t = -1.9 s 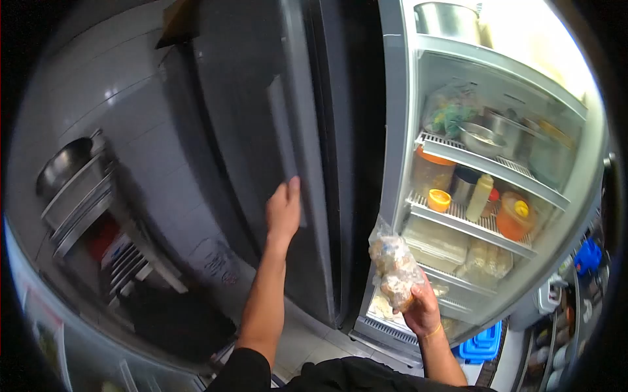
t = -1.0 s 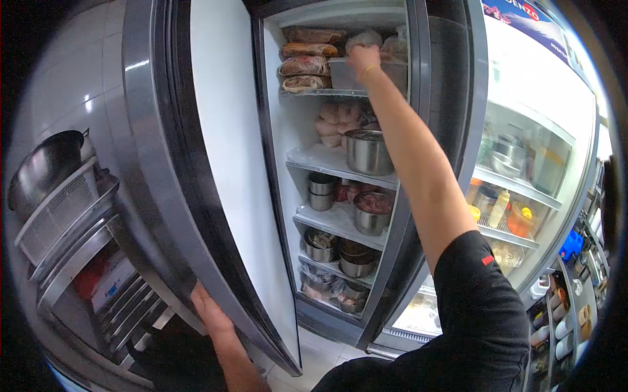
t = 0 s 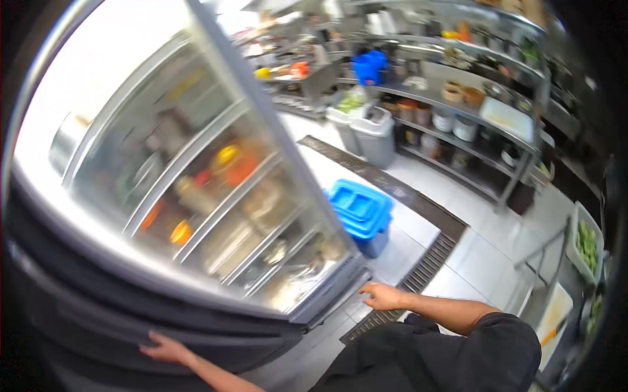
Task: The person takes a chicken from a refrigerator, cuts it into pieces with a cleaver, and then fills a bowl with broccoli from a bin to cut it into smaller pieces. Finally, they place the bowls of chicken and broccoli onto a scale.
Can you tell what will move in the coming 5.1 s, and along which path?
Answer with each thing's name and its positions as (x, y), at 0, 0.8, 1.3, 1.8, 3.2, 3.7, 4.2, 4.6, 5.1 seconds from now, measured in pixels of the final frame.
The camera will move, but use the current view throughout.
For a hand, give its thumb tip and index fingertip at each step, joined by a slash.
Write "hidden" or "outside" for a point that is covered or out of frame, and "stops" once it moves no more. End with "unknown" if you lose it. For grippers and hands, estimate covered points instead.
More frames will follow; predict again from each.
crumpled white wrapper: hidden hidden hidden hidden (286, 65) (292, 67) (285, 62) (285, 76) (324, 91)
left hand: (150, 333)/(142, 345) (386, 231)/(383, 232) (378, 170)/(378, 176) (357, 172)/(360, 175) (276, 127)/(277, 130) (263, 107)/(264, 109) (265, 102)/(266, 104) (278, 93)/(279, 95) (281, 89)/(282, 91)
right hand: (360, 302)/(356, 294) (457, 196)/(458, 197) (454, 159)/(456, 163) (370, 112)/(371, 115) (283, 86)/(285, 86) (294, 70)/(297, 70) (289, 66)/(291, 66) (291, 81)/(293, 82) (328, 96)/(330, 99)

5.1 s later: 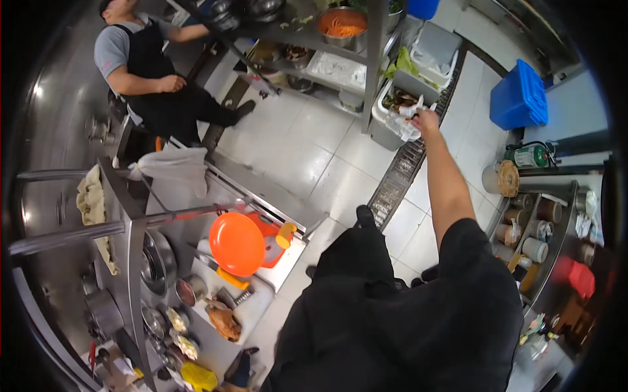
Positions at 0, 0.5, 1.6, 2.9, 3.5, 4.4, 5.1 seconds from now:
orange-handled knife: (220, 271) (220, 271) (293, 331) (294, 227) (264, 217) (272, 246) (271, 249)
roast chicken: (223, 319) (223, 319) (221, 331) (227, 352) (227, 347) (228, 346) (224, 355)
left hand: (287, 318)/(286, 317) (277, 317)/(278, 317) (221, 336)/(221, 327) (225, 354)/(228, 346) (225, 349)/(227, 341) (226, 349)/(228, 341) (223, 356)/(222, 350)
right hand: (415, 109)/(417, 108) (347, 226)/(351, 227) (300, 352)/(301, 337) (297, 230)/(306, 228) (255, 224)/(263, 222) (273, 234)/(273, 226) (274, 284)/(279, 261)

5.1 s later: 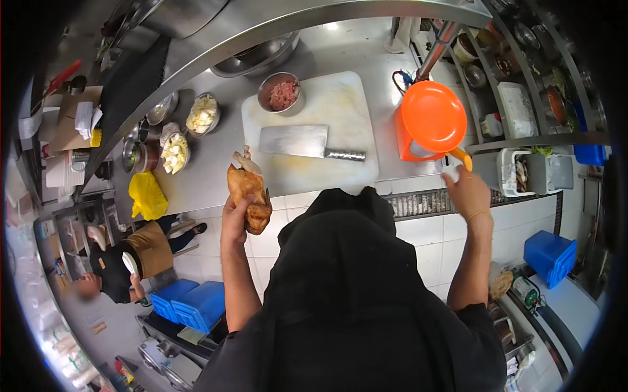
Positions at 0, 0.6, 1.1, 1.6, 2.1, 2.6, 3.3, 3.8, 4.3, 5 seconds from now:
steel cleaver: (298, 141) (301, 142) (369, 180) (361, 178) (359, 173) (351, 168) (339, 174) (322, 178) (304, 181) (293, 192)
roast chicken: (249, 194) (239, 161) (303, 134) (324, 139) (326, 137) (324, 135) (319, 135) (318, 135) (316, 142) (318, 152)
left hand: (252, 195)/(250, 187) (239, 169)/(241, 157) (288, 157)/(289, 133) (318, 156)/(315, 125) (316, 152)/(319, 120) (318, 150)/(316, 120) (318, 145)/(314, 119) (316, 144)/(313, 119) (310, 134)/(310, 123) (311, 138)/(309, 129)
right hand: (442, 178)/(458, 167) (328, 163)/(318, 145) (370, 214)/(375, 221) (367, 209)/(364, 221) (368, 200)/(368, 213) (356, 194)/(352, 203) (340, 198)/(339, 207) (320, 201)/(321, 212) (299, 201)/(300, 209) (286, 214)/(287, 220)

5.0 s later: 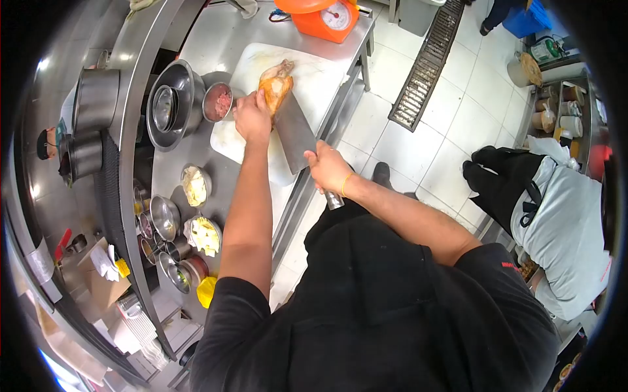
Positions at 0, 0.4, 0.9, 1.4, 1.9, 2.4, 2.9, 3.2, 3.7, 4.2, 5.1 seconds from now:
steel cleaver: (294, 135) (294, 141) (281, 145) (257, 114) (261, 121) (290, 116) (273, 115) (261, 107) (274, 111) (274, 106) (266, 101)
roast chicken: (275, 90) (273, 89) (268, 91) (271, 98) (267, 101) (266, 106) (267, 105) (265, 104) (268, 98) stops
left hand: (262, 92)/(257, 93) (259, 95)/(256, 96) (255, 97)/(253, 99) (267, 104)/(268, 102) (272, 111)/(262, 109) (256, 100)/(236, 107) (257, 107)/(248, 103) (256, 106)/(244, 105) (272, 72)/(267, 56) (274, 60)/(270, 44) (251, 107)/(235, 104)
right hand: (305, 152)/(315, 159) (304, 159)/(313, 165) (291, 163)/(300, 169) (289, 133)/(298, 129) (297, 148)/(299, 138) (329, 148)/(330, 142) (311, 143)/(315, 138) (299, 128)/(299, 121) (303, 131)/(302, 122) (301, 124)/(302, 117) (309, 133)/(314, 129)

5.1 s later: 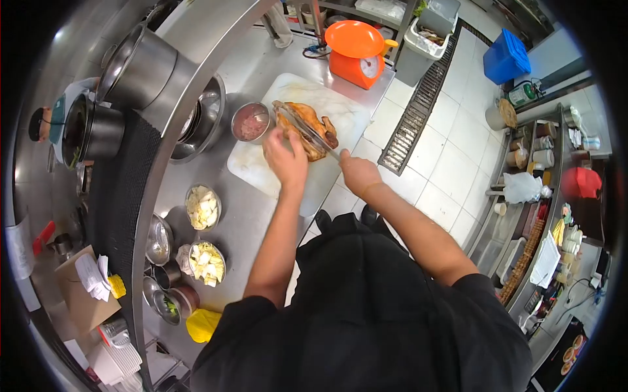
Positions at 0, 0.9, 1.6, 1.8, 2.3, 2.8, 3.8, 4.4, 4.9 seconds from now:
steel cleaver: (307, 130) (398, 183) (420, 172) (402, 157) (349, 125) (343, 121) (360, 140) (369, 90) (367, 83)
roast chicken: (307, 129) (307, 129) (317, 129) (313, 122) (309, 126) (313, 120) (314, 122) (315, 117) (321, 115)
roast chicken half: hidden (280, 162) (278, 179) stops
left hand: (300, 132)/(282, 126) (315, 179)/(291, 165) (322, 136)/(310, 124) (313, 131)/(294, 126) (307, 140)/(291, 137) (312, 142)/(301, 141) (313, 142)/(299, 141) (327, 137)/(301, 118) (348, 131)/(305, 113)
right hand: (345, 166)/(348, 163) (415, 202)/(420, 202) (432, 190)/(437, 196) (418, 177)/(424, 184) (376, 140)/(385, 147) (367, 131)/(373, 129) (388, 146)/(394, 143) (392, 109)/(400, 110) (389, 105)/(395, 105)

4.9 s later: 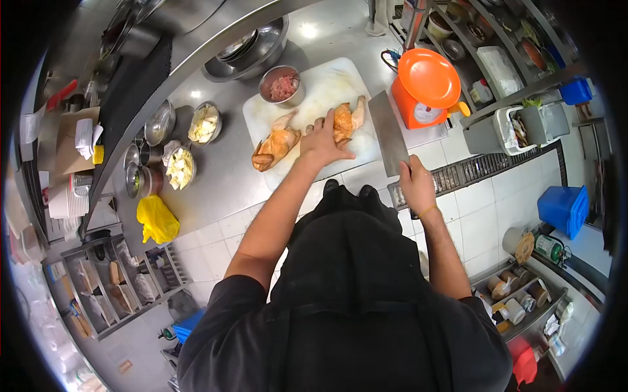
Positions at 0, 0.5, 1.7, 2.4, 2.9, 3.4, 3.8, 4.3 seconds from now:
steel cleaver: (389, 133) (386, 142) (234, 147) (234, 147) (234, 147) (234, 147) (234, 147) hidden
roast chicken: (341, 123) (347, 124) (184, 218) (179, 216) (185, 219) (191, 231) (182, 215) (180, 152)
steel bowl with white powder: hidden hidden (201, 69) (195, 73) (200, 160) (198, 164) (198, 164) hidden
shallow steel bowl: hidden hidden hidden hidden (206, 68) (234, 51) (223, 57) (186, 170)
left hand: (352, 155)/(329, 111) (349, 139)/(333, 120) (181, 214)/(185, 207) (174, 212)/(178, 205) (180, 214)/(184, 208) (185, 227)/(189, 221) (177, 210)/(181, 204) (185, 156)/(179, 153)
right hand: (403, 164)/(409, 169) (397, 173)/(404, 175) (238, 33)/(240, 19) (248, 20)/(255, 8) (225, 121)/(229, 116) (244, 28)/(248, 18) (235, 28)/(238, 15) (209, 148)/(208, 143)

